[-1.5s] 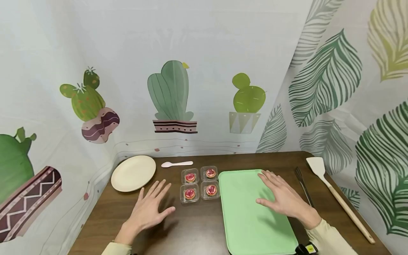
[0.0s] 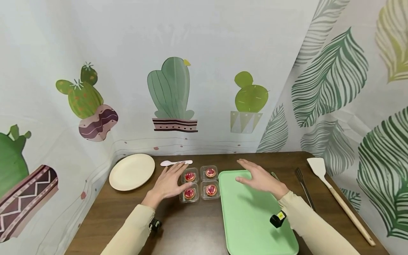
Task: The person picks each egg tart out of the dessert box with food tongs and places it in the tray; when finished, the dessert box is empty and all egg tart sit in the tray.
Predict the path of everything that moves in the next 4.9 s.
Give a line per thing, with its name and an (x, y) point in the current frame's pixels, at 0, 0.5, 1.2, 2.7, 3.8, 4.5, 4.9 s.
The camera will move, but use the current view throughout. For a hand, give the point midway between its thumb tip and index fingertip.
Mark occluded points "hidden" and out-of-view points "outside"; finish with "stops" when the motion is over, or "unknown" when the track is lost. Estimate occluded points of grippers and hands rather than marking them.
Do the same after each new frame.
left hand: (190, 174) (197, 171) (204, 170) (207, 172) stops
right hand: (238, 170) (230, 167) (224, 166) (217, 166) stops

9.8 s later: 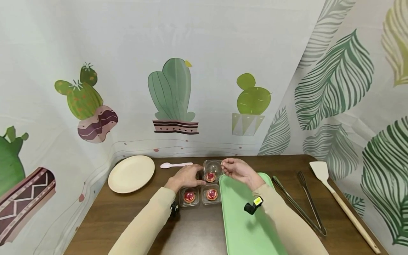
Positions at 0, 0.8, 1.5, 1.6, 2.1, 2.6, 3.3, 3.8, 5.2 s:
clear plastic dessert box lid: (213, 169) (212, 173) (212, 177) (212, 177) (213, 176) (214, 175) (213, 178) stops
right hand: (224, 165) (225, 172) (225, 178) (225, 179) (226, 179) (228, 179) (227, 182) (225, 185) (222, 174)

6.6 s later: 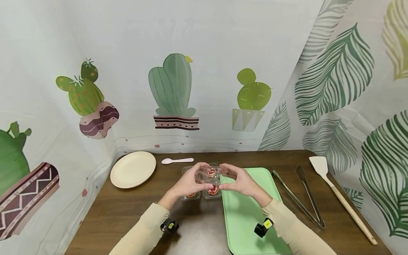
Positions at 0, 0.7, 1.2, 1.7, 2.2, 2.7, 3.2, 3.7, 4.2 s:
clear plastic dessert box lid: (210, 176) (210, 184) (212, 189) (213, 195) (213, 202) (213, 206) (213, 208) stops
left hand: (211, 176) (211, 184) (211, 190) (210, 196) (210, 203) (210, 207) stops
right hand: (220, 176) (220, 184) (220, 190) (219, 197) (219, 203) (221, 207) stops

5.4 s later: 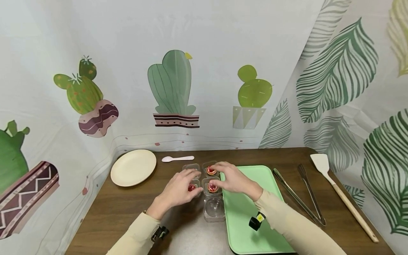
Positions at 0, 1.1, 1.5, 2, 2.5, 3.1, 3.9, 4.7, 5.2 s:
left hand: (202, 182) (192, 169) stops
right hand: (210, 175) (198, 162) (197, 161) (197, 162) (197, 164) (197, 166) (198, 165) (199, 166) (197, 164)

